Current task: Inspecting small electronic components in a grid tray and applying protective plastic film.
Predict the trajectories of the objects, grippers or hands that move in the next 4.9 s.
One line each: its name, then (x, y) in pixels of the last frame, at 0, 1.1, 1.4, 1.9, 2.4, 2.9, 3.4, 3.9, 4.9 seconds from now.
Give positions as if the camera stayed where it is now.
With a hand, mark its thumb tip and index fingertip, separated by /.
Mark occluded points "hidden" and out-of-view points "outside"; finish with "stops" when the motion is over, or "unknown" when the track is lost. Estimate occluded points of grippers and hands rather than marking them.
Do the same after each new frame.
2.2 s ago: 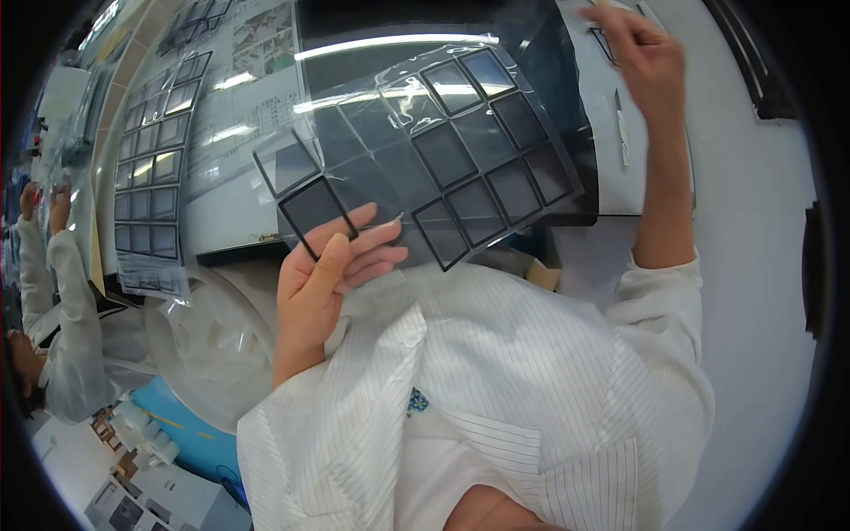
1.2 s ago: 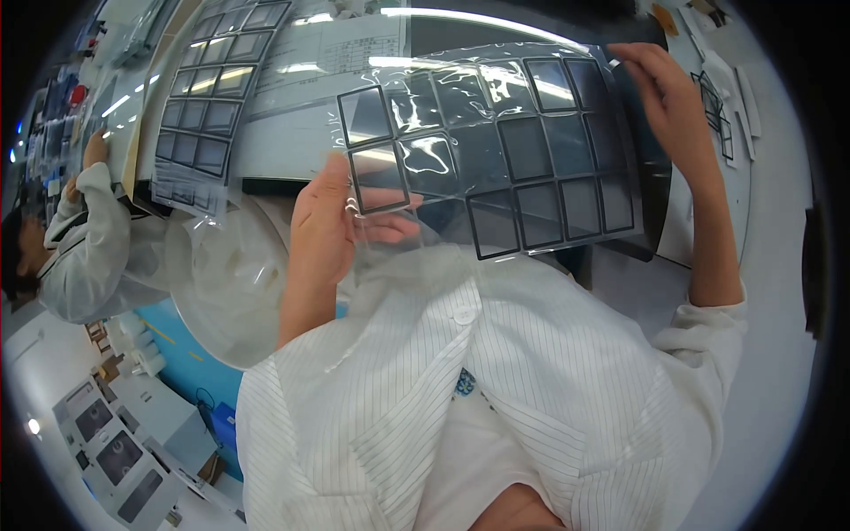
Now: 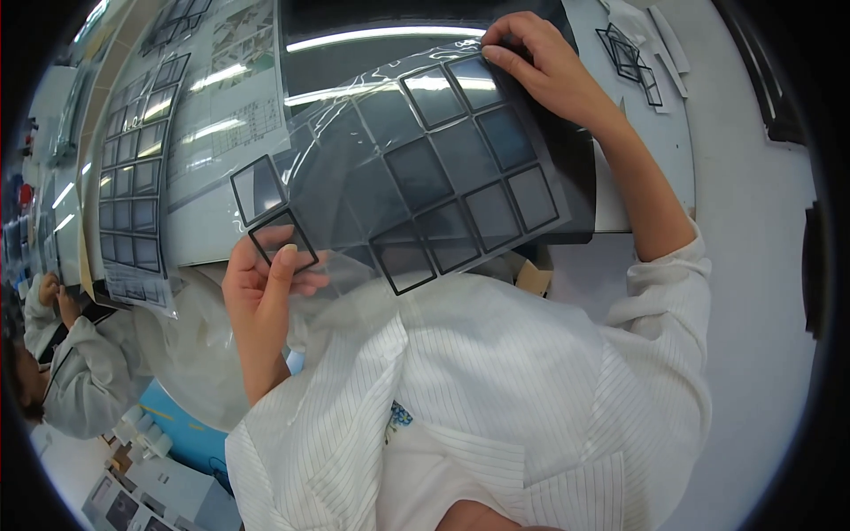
clear film sheet with a grid of black frames: (396, 179) (387, 173) (396, 177) (393, 176) (396, 190) (392, 194) (391, 195) (374, 206) (357, 186)
small craft knife: (622, 109) (622, 109) (622, 109) (622, 109) (622, 109) (622, 109) (627, 118) (471, 139) (286, 244)
left hand: (286, 246)/(285, 229) (243, 208)/(233, 173) (246, 201)/(238, 163) (266, 199)/(245, 171) (294, 223)/(259, 183) (275, 258)/(236, 208) (278, 261)/(255, 208) (287, 271)/(265, 211) (289, 268)/(274, 205)
right hand: (492, 51)/(489, 40) (502, 39)/(506, 40) (518, 41)/(523, 42) (510, 54)/(522, 56) (534, 78)/(544, 80) (634, 110)/(647, 122) (633, 117)/(634, 111) (490, 151)/(475, 122) (305, 256)/(286, 253)

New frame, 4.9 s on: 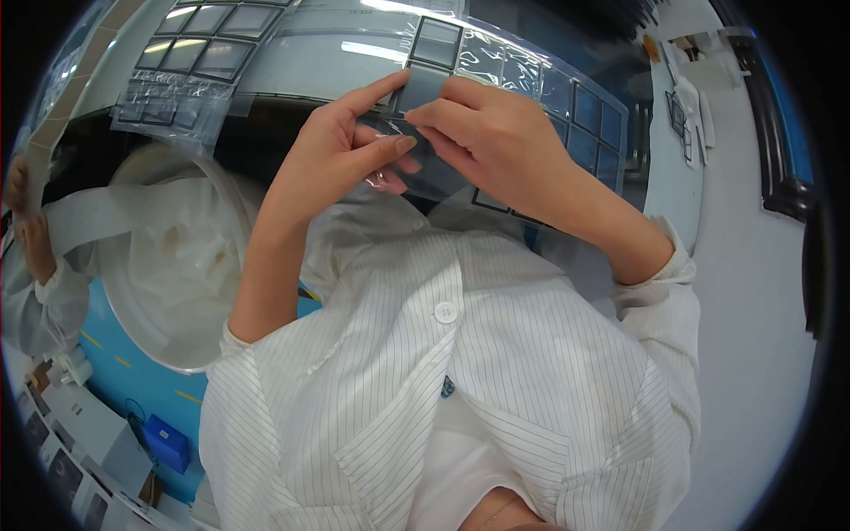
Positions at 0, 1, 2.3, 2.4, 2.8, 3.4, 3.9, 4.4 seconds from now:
clear film sheet with a grid of black frames: (518, 100) (498, 117) (512, 126) (512, 127) (511, 127) (512, 129) (513, 129) (521, 128)
small craft knife: (414, 118) (492, 137) (555, 163) (556, 164) (555, 167) (573, 179) (613, 201) (614, 203)
left hand: (405, 143)/(404, 84) (410, 143)/(402, 82) (405, 132)/(398, 78) (404, 133)/(398, 78) (403, 132)/(399, 79) (393, 136)/(402, 110) (395, 129)/(400, 122) (408, 142)/(412, 143)
right hand: (435, 135)/(423, 121) (508, 146)/(496, 134) (562, 173)/(556, 162) (560, 176)/(557, 165) (562, 181)/(559, 168) (581, 191)/(580, 183) (617, 208)/(616, 200) (618, 212)/(618, 207)

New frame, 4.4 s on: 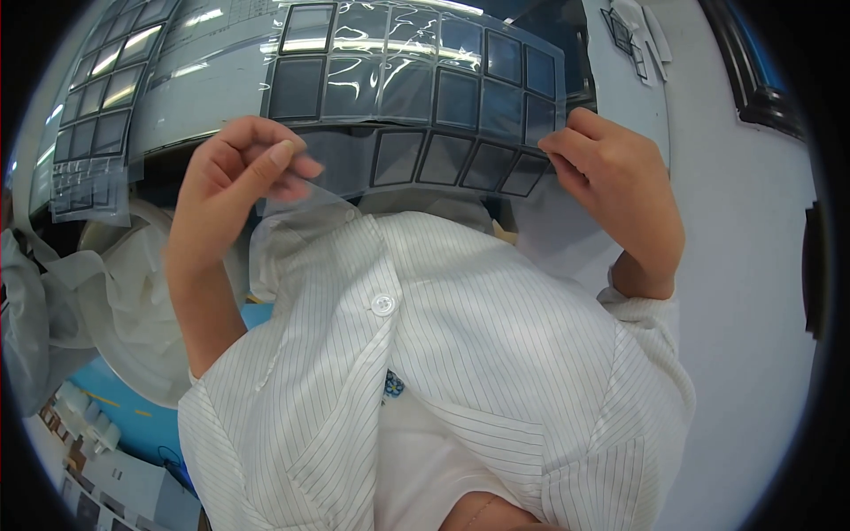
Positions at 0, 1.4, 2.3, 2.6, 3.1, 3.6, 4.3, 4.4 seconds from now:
clear film sheet with a grid of black frames: (414, 90) (424, 70) stops
film strip with four black frames: (445, 159) (471, 176) (475, 218) (490, 147) (483, 97) (480, 86) (488, 84) (489, 83)
small craft knife: (546, 147) (546, 156) (577, 119) (585, 89) (552, 120) (515, 156) (440, 162) (468, 178)
left hand: (286, 150)/(296, 147) (447, 153)/(445, 182) (477, 209)/(468, 222) (414, 140)/(414, 121) (470, 187)/(463, 176) (430, 187)/(429, 118) (441, 194)/(450, 125) (441, 190)/(450, 121)
right hand: (562, 155)/(561, 148) (564, 166)/(559, 157) (560, 204)/(584, 154) (549, 147)/(589, 117) (497, 12)/outside (538, 173)/(526, 143) (475, 192)/(457, 172) (496, 199)/(480, 179)

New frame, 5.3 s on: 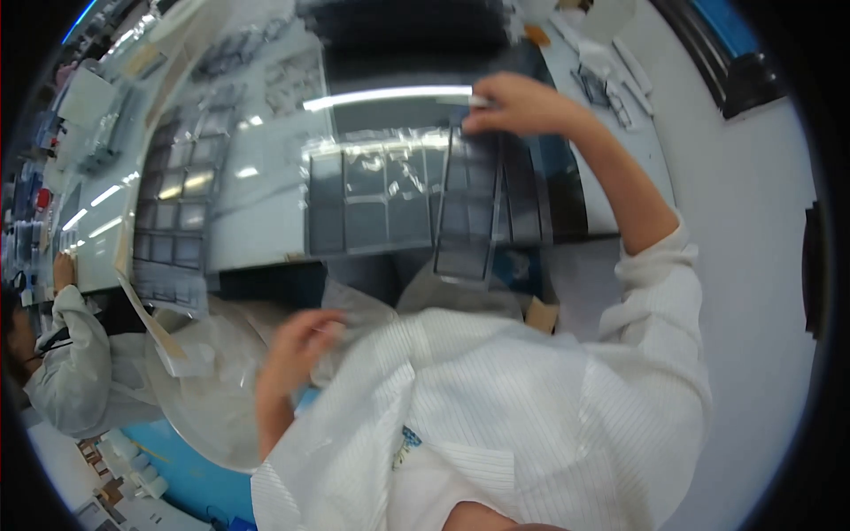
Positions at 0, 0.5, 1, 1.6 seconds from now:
film strip with four black frames: (469, 202) (467, 125) outside hidden
small craft knife: (478, 101) (491, 50) outside (525, 129)
left hand: (331, 331)/(338, 317) (412, 212)/(420, 242) outside/(281, 22) (278, 237)/(272, 248)
right hand: (469, 126)/(483, 111) (488, 75)/(495, 76) outside (516, 147)/(524, 136)

